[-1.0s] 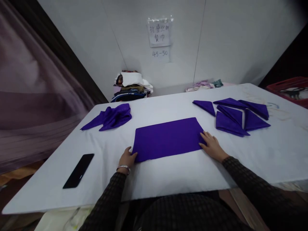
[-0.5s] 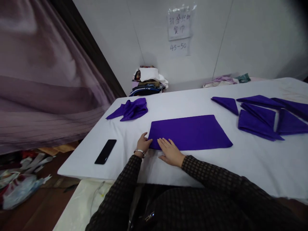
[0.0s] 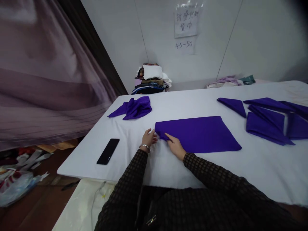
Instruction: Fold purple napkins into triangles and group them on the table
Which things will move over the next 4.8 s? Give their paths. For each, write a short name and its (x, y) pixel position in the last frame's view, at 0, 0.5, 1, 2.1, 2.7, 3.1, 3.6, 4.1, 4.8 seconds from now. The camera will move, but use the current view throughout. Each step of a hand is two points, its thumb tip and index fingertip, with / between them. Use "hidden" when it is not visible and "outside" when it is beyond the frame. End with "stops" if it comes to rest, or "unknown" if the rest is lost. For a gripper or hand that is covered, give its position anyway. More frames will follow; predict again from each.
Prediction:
purple cloth napkin: (195, 133) (203, 130) (208, 134) (209, 134) (209, 133) (208, 133) (207, 134) stops
left hand: (155, 129)/(152, 129) (169, 127)/(168, 127) (194, 135)/(192, 128) (199, 137)/(196, 130) (199, 137)/(196, 130) (203, 132)/(197, 126) (203, 126)/(194, 119) stops
right hand: (167, 140)/(164, 133) (207, 132)/(203, 129) (226, 139)/(227, 136) (246, 142)/(241, 139) (209, 144)/(209, 133) (215, 143)/(216, 133) (213, 139)/(213, 130) (195, 120)/(196, 115) (211, 117)/(215, 113)

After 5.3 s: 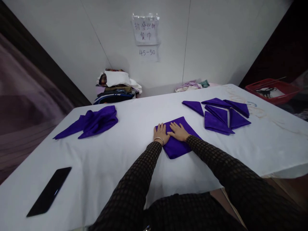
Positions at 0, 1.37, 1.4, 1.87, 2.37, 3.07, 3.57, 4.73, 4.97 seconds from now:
purple cloth napkin: (177, 137) (176, 137) (176, 137) (176, 137) (177, 137) (176, 137) (177, 137) (163, 140) (162, 140)
left hand: (171, 132)/(165, 125) (179, 177)/(175, 157) (179, 178)/(175, 158) (159, 132)/(157, 131) (159, 125)/(158, 127) (156, 120)/(156, 126) (157, 122)/(156, 125) (149, 130)/(148, 123) (163, 143)/(162, 137)
right hand: (168, 132)/(169, 125) (173, 129)/(175, 122) (173, 129)/(175, 122) (173, 129)/(175, 122) (172, 129)/(174, 123) (181, 117)/(182, 116) (182, 119)/(181, 117) (182, 134)/(183, 134) (185, 133)/(186, 135)

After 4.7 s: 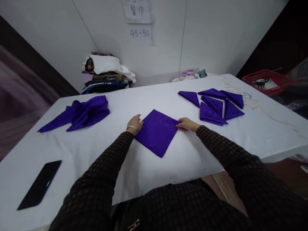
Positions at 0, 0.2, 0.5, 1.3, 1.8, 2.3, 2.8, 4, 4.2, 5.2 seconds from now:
left hand: (143, 122)/(142, 115) (157, 135)/(157, 129) (166, 159)/(164, 149) (156, 136)/(151, 129) (154, 132)/(146, 127) (166, 118)/(161, 112) (153, 113)/(147, 109) (131, 134)/(127, 128) (143, 141)/(141, 132) (134, 132)/(132, 127)
right hand: (176, 126)/(178, 126) (180, 124)/(180, 127) (180, 125)/(181, 126) (162, 125)/(163, 117) (163, 125)/(166, 118) stops

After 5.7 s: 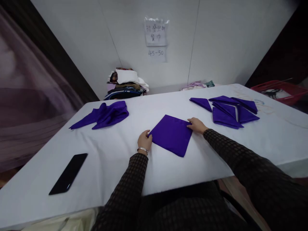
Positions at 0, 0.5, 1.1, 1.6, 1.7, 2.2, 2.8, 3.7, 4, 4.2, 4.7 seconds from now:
left hand: (150, 135)/(150, 131) (151, 139)/(151, 134) (165, 128)/(166, 125) (187, 123)/(190, 122) (187, 123)/(189, 123) (188, 124)/(190, 125) (190, 124)/(190, 125) (161, 138)/(153, 131) (162, 136)/(153, 130) (177, 129)/(171, 122) (180, 125)/(175, 119)
right hand: (187, 126)/(186, 121) (188, 127)/(189, 126) (192, 127)/(189, 121) (193, 126)/(190, 119) (193, 126)/(190, 120) (193, 125)/(191, 120) (193, 124)/(190, 120) (194, 125)/(190, 122) (194, 125)/(190, 124) stops

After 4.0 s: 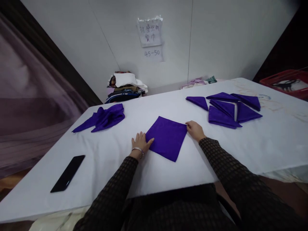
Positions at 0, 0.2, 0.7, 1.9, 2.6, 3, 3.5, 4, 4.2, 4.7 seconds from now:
left hand: (154, 138)/(147, 132) (168, 131)/(164, 123) (174, 126)/(170, 120) (160, 116)/(157, 113) (180, 125)/(181, 124) (180, 123)/(179, 124) (174, 121)/(171, 121) (165, 118)/(163, 119) (163, 118)/(161, 118) (162, 118)/(160, 118)

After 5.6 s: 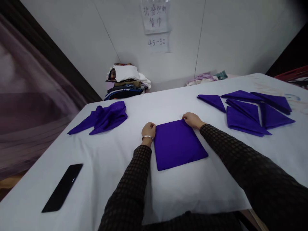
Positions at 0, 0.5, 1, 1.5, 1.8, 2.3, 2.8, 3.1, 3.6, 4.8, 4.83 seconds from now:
left hand: (154, 125)/(155, 126) (155, 126)/(155, 125) (154, 126)/(155, 125) (154, 125)/(155, 125) (154, 125)/(155, 125) (154, 125)/(155, 125) (154, 125)/(156, 125) (154, 127)/(157, 126) (160, 124)/(158, 127) (165, 121)/(156, 123) (166, 121)/(156, 123)
right hand: (186, 119)/(182, 119) (159, 135)/(156, 128) (155, 140)/(156, 129) (165, 134)/(166, 125) (170, 132)/(170, 123) (177, 128)/(178, 121) (180, 122)/(181, 120) (179, 121)/(182, 122) (182, 120)/(183, 121) (167, 122)/(177, 120) (167, 122)/(177, 120)

